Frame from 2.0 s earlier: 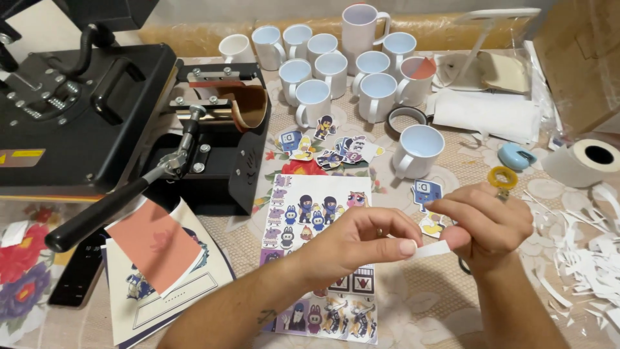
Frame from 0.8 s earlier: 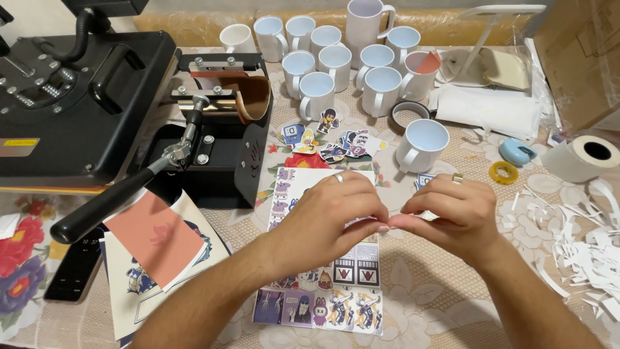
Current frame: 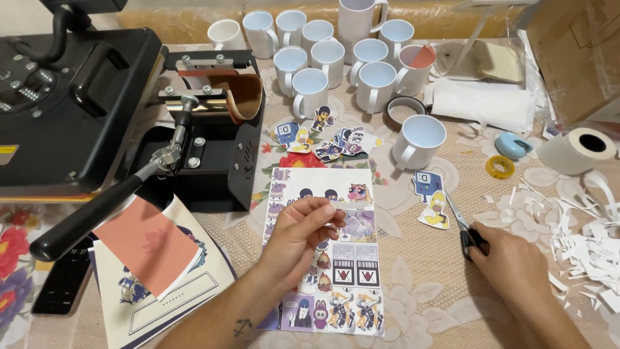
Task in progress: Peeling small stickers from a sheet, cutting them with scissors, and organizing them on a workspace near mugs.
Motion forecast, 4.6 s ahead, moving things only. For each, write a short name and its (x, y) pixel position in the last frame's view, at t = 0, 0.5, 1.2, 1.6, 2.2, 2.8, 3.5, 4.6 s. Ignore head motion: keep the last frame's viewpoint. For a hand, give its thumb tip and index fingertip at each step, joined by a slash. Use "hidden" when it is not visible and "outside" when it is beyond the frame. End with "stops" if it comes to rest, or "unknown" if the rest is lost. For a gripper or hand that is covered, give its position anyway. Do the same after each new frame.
black-handled scissors: (466, 231) (422, 284) (391, 268) (397, 255) (398, 268) (435, 257) hidden (420, 271)
small white strip of tape: (351, 206) (374, 217) (379, 217) (355, 213) (360, 217) (369, 224) (364, 218) (372, 238)
left hand: (332, 211)/(334, 208) (357, 220)/(360, 217) (366, 221)/(367, 216) (348, 211)/(343, 195) (360, 214)/(351, 168) (366, 224)/(359, 167) (356, 229)/(335, 171) (343, 244)/(341, 231)
right hand: (474, 252)/(472, 237) (398, 316)/(411, 278) (369, 294)/(379, 270) (391, 269)/(394, 253) (418, 293)/(402, 254) (443, 285)/(445, 254) (376, 224)/(371, 218) (392, 233)/(384, 236)

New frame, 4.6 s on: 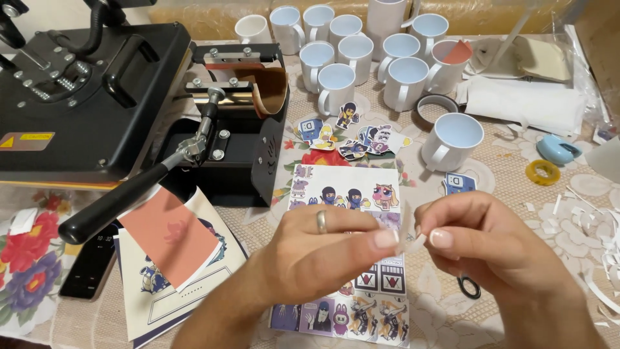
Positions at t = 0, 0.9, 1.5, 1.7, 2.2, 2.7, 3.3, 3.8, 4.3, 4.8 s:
small white strip of tape: (412, 242) (406, 238) (406, 240) (408, 234) (401, 215) (396, 213) hidden hidden hidden hidden
white-backed character cutout: (381, 139) (381, 139) (381, 139) (381, 139) (381, 139) (381, 139) (381, 139) (381, 139) (379, 143) (370, 166)
left hand: (382, 246)/(385, 232) (399, 245)/(371, 169) (401, 248)/(375, 140) (401, 239)/(369, 139) (395, 223)/(355, 139) (388, 220)/(351, 138) (385, 224)/(350, 137) (328, 198)/(281, 118) (329, 192)/(289, 114) (370, 188)/(355, 137)
right hand: (431, 238)/(421, 241) (419, 240)/(409, 235) (413, 241)/(413, 241) (413, 236)/(413, 232) (408, 222)/(408, 219) (407, 221)/(404, 216) (517, 202)/(513, 191) (408, 158)/(400, 124) (398, 155)/(397, 114) (407, 183)/(441, 132)

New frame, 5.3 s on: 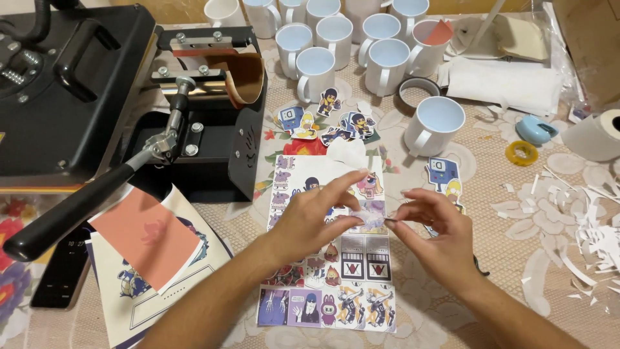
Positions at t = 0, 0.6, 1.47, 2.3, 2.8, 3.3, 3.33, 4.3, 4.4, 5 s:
dark green rectangular sticker: (380, 220) (389, 160) (368, 171) (365, 175) (356, 168) (350, 186) stops
left hand: (356, 215)/(362, 169) (353, 171)/(351, 129) (343, 202)/(345, 153) (351, 210)/(357, 166) (344, 184)/(347, 159) (346, 205)/(355, 199) (347, 206)/(355, 200) (347, 206)/(356, 199) (348, 206)/(356, 199) (345, 199)/(348, 178)
right hand: (389, 222)/(406, 188) (405, 163)/(421, 140) (384, 172)/(397, 147) (379, 188)/(389, 151) (376, 186)/(376, 170) (368, 206)/(362, 203) (367, 206)/(362, 202) (362, 201)/(358, 200) (363, 200)/(358, 200) (363, 196)/(360, 187)

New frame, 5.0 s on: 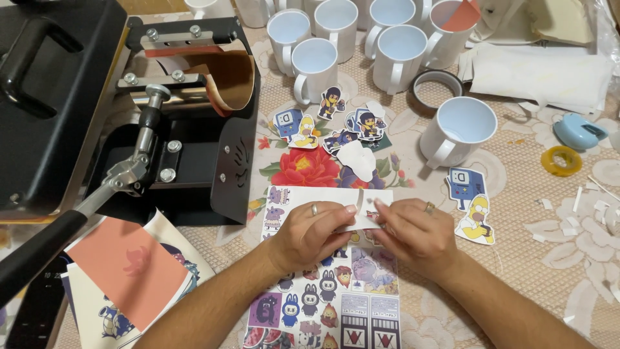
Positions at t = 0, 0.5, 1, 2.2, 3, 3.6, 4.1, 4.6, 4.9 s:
dark green rectangular sticker: (362, 218) (369, 210) (339, 212) stops
left hand: (353, 229)/(355, 209) (358, 227)/(371, 215) (368, 292)/(364, 291) (354, 268)/(349, 270) (364, 263)/(344, 276) (344, 309)/(349, 308) (369, 266)/(343, 276) (368, 269)/(340, 283) (354, 291)/(337, 296)
right hand: (373, 223)/(370, 214) (375, 238)/(372, 214) (384, 250)/(376, 247) (381, 268)/(375, 256) (376, 277)/(374, 257) (380, 276)/(371, 258) (379, 277)/(377, 263) (379, 278)/(375, 260) (379, 281)/(374, 259)

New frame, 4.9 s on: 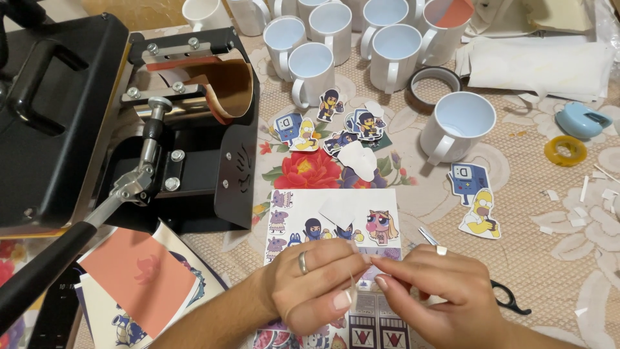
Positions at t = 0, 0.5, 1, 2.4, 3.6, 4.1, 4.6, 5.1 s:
dark green rectangular sticker: (337, 212) (337, 212) (337, 212) (329, 210) (353, 214) (375, 198) (378, 200) (381, 196)
left hand: (351, 289)/(334, 295) (352, 285)/(349, 299) (364, 286)/(369, 288) (316, 223)/(337, 162) (341, 217)/(348, 152) (364, 205)/(370, 146) (372, 198)/(368, 142) (375, 197)/(363, 145)
right hand: (379, 279)/(371, 257) (385, 271)/(378, 249) (382, 280)/(383, 285) (345, 211)/(355, 213) (368, 200)/(362, 199) (411, 200)/(407, 196) (395, 194)/(397, 197) (394, 192)/(398, 195)

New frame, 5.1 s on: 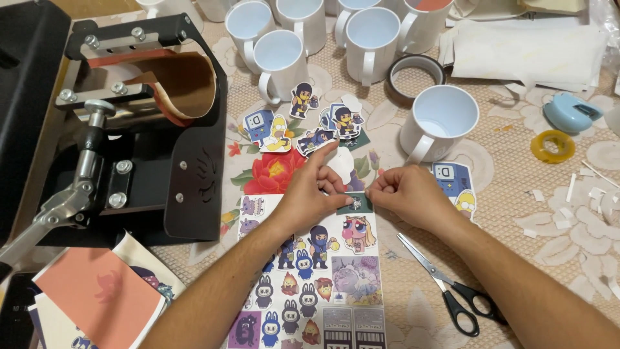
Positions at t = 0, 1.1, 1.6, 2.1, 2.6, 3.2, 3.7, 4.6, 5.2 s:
left hand: (349, 203)/(336, 146) (349, 203)/(335, 142) (348, 202)/(335, 142) (348, 202)/(336, 142) (340, 197)/(334, 125) (350, 250)/(363, 198) (345, 218)/(351, 174) (354, 281)/(354, 269) (348, 298)/(347, 295)
right hand: (371, 196)/(375, 199) (383, 216)/(376, 206) (379, 218)/(370, 204) (378, 216)/(370, 202) (377, 217)/(369, 202) (377, 216)/(370, 204) (386, 213)/(373, 200) (393, 270)/(390, 261) (392, 292)/(389, 288)

